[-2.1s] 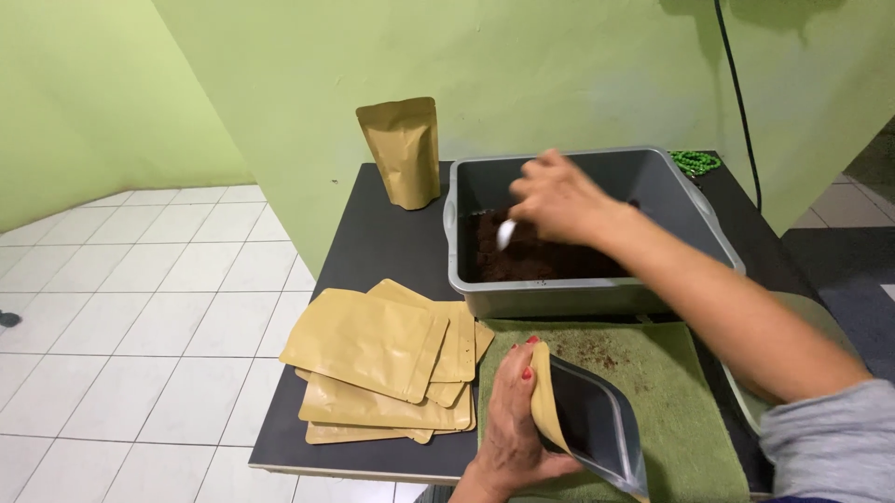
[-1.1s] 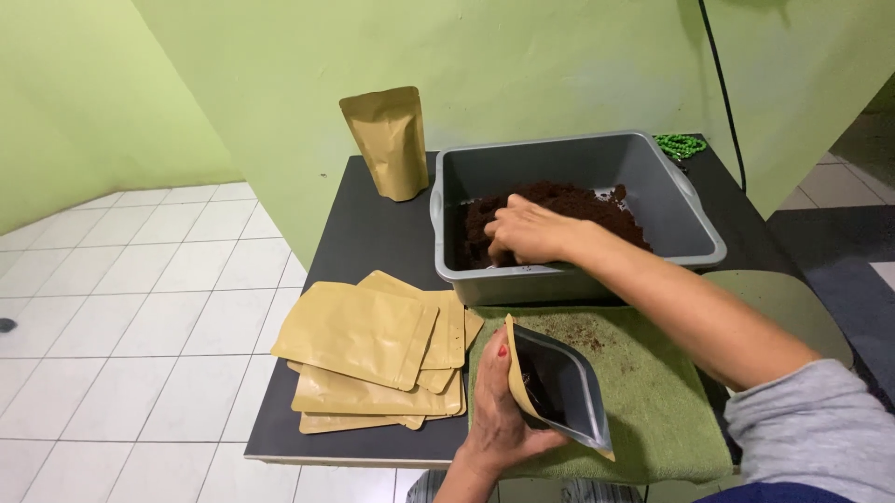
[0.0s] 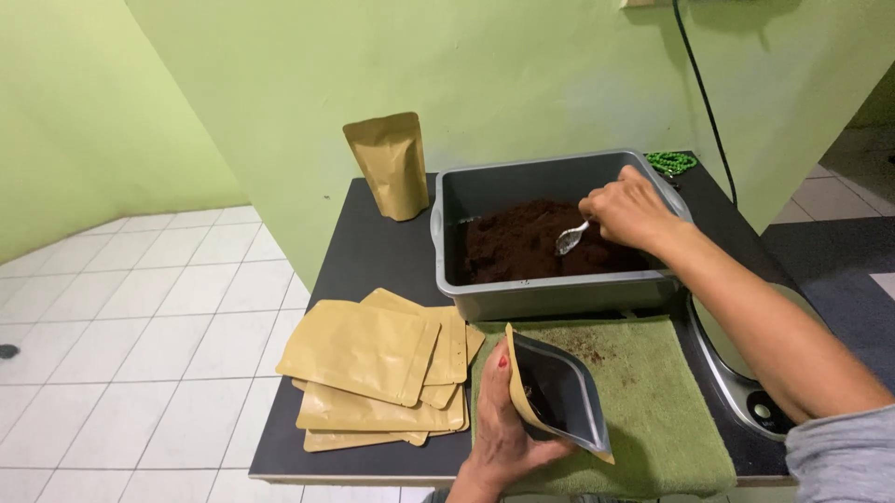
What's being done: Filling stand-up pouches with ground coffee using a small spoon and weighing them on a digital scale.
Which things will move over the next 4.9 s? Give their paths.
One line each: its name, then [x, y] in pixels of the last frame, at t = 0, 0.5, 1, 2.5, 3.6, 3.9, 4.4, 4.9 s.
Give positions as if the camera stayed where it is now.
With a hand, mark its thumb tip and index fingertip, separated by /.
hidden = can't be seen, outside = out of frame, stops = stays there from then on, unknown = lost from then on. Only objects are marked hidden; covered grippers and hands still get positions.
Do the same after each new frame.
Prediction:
open kraft paper pouch: [555, 394] [554, 394] [554, 387] [557, 387] [543, 411] [538, 406] [550, 405] [553, 382]
small white plastic spoon: [578, 232] [582, 237] [604, 210] [623, 266] [558, 228] [504, 233] [560, 239] [574, 238]
left hand: [583, 434]/[509, 361] [592, 437]/[517, 359] [587, 431]/[519, 354] [586, 432]/[514, 357] [591, 439]/[501, 372] [572, 436]/[492, 370] [581, 425]/[496, 359] [576, 411]/[496, 354]
right hand: [610, 213]/[595, 220] [597, 224]/[599, 234] [625, 220]/[632, 228] [636, 257]/[631, 255] [584, 219]/[571, 217] [531, 228]/[516, 223] [594, 230]/[574, 226] [615, 228]/[591, 222]

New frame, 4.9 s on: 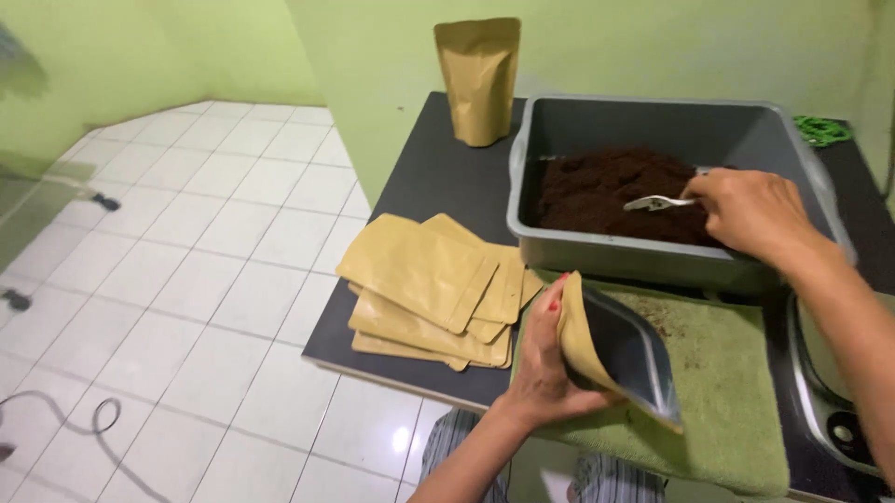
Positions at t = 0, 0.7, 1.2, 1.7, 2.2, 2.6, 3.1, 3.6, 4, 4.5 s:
open kraft paper pouch: [615, 352] [620, 286] [691, 284] [703, 280] [627, 279] [584, 273] [591, 276] [611, 278] [623, 280] [632, 281]
small white plastic spoon: [667, 203] [677, 195] [661, 195] [667, 195] [678, 190] [662, 206] [682, 196] [679, 185] [727, 151] [740, 187]
left hand: [629, 387]/[561, 309] [661, 369]/[566, 248] [684, 337]/[655, 265] [724, 325]/[699, 263] [658, 336]/[595, 247] [646, 326]/[550, 254] [629, 318]/[562, 260] [643, 320]/[569, 249] [654, 323]/[576, 242] [651, 321]/[574, 244]
right hand: [722, 200]/[693, 188] [717, 205]/[702, 198] [705, 210]/[704, 209] [710, 215]/[714, 211] [714, 215]/[698, 196] [699, 201]/[688, 197] [705, 193]/[701, 195] [713, 187]/[706, 187] [771, 155]/[761, 152] [802, 178]/[782, 182]

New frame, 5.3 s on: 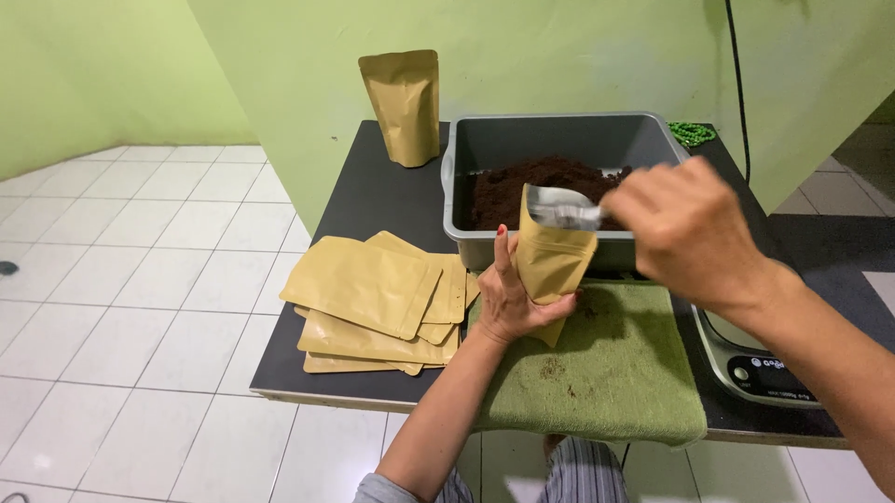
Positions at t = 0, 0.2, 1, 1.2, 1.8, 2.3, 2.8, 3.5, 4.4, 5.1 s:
open kraft paper pouch: [554, 256] [556, 255] [524, 250] [527, 247] [530, 250] [537, 250] [548, 254] [557, 258] [561, 254] [526, 248]
small white plastic spoon: [587, 214] [585, 219] [603, 180] [590, 190] [584, 187] [616, 160] [642, 143] [598, 199] [584, 210] [599, 206]
left hand: [575, 290]/[503, 230] [574, 290]/[505, 229] [575, 283]/[487, 220] [578, 282]/[489, 218] [583, 284]/[495, 217] [581, 285]/[499, 221] [573, 284]/[498, 225] [580, 289]/[502, 231] [581, 290]/[508, 230] [581, 280]/[491, 218]
right hand: [638, 190]/[612, 196] [640, 203]/[613, 207] [625, 185]/[623, 179] [605, 189]/[604, 187] [604, 187]/[597, 189] [635, 166]/[632, 160] [672, 146]/[668, 140] [629, 196]/[621, 194] [636, 196]/[612, 205] [617, 198]/[618, 198]

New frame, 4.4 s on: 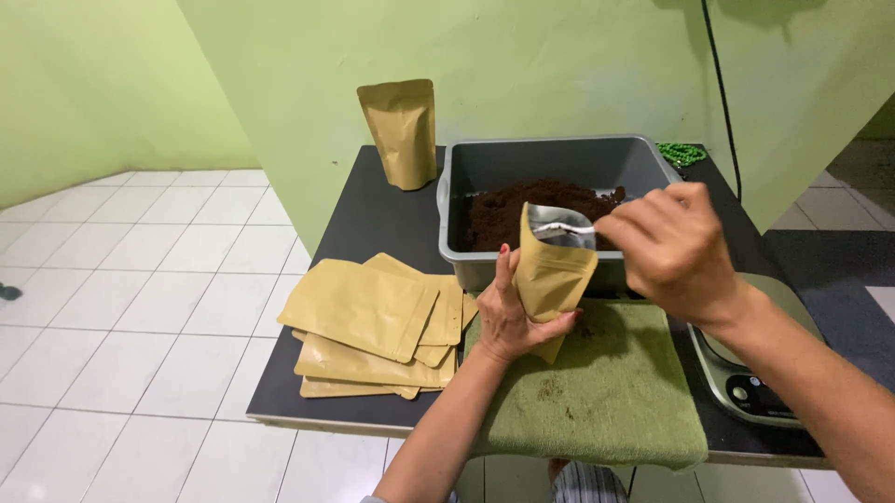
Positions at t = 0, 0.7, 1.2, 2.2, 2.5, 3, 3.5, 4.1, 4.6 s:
open kraft paper pouch: [555, 272] [521, 266] [523, 269] [541, 271] [543, 272] [545, 275] [547, 273] [553, 273] [536, 272]
small white plastic spoon: [576, 229] [594, 223] [572, 214] [624, 168] [624, 172] [589, 208] [568, 220] [577, 238] [612, 181]
left hand: [577, 307]/[503, 250] [576, 298]/[486, 238] [576, 301]/[489, 240] [570, 302]/[497, 244] stops
right hand: [626, 215]/[603, 225] [611, 216]/[613, 215] [590, 211]/[587, 214] [654, 168]/[650, 164] [654, 169]/[647, 168] [618, 205]/[613, 206] [602, 200]/[595, 210] [623, 224]/[601, 226] [648, 187]/[642, 182]

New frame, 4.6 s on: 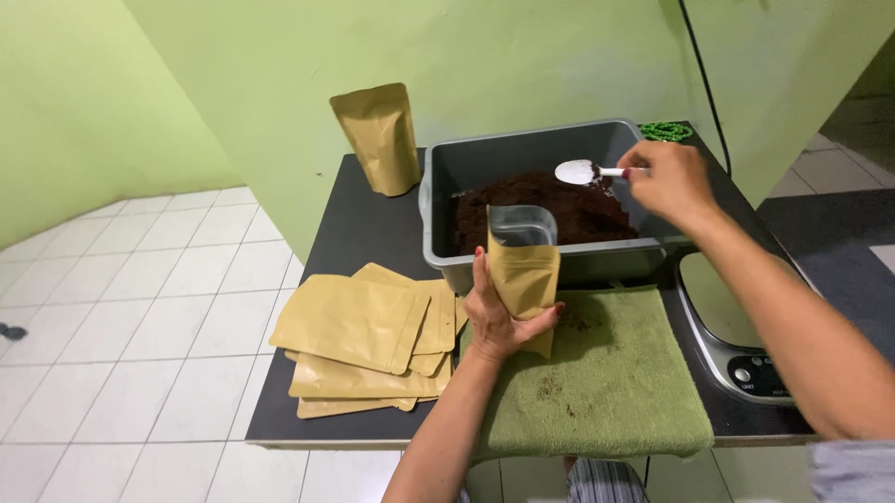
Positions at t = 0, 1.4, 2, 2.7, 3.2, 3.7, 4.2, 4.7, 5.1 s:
small white plastic spoon: [596, 172] [567, 178] [601, 155] [561, 212] [542, 218] [588, 174] [584, 213] [538, 215] [537, 190]
right hand: [632, 176]/[626, 171] [591, 179]/[585, 177] [630, 154]/[624, 154] [595, 204]/[590, 206] [581, 202]/[572, 214] [630, 171]/[620, 172] [608, 205]/[606, 207] [547, 207]/[545, 216] [554, 191]/[550, 191]

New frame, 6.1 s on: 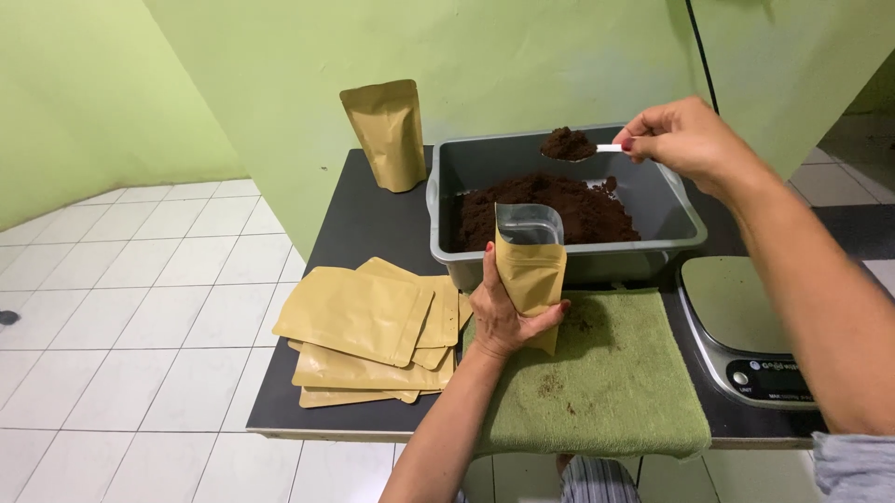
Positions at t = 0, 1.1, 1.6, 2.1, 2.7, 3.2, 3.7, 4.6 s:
small white plastic spoon: [597, 149] [551, 225] [568, 216] [600, 191] [565, 222] [573, 192] [561, 191] hidden
right hand: [632, 153]/[618, 149] [593, 205]/[579, 214] [626, 201]/[599, 209] [634, 190]/[628, 191] [578, 218]/[570, 221] [590, 198]/[585, 200] [587, 197]/[578, 195] [555, 209]/[543, 213]

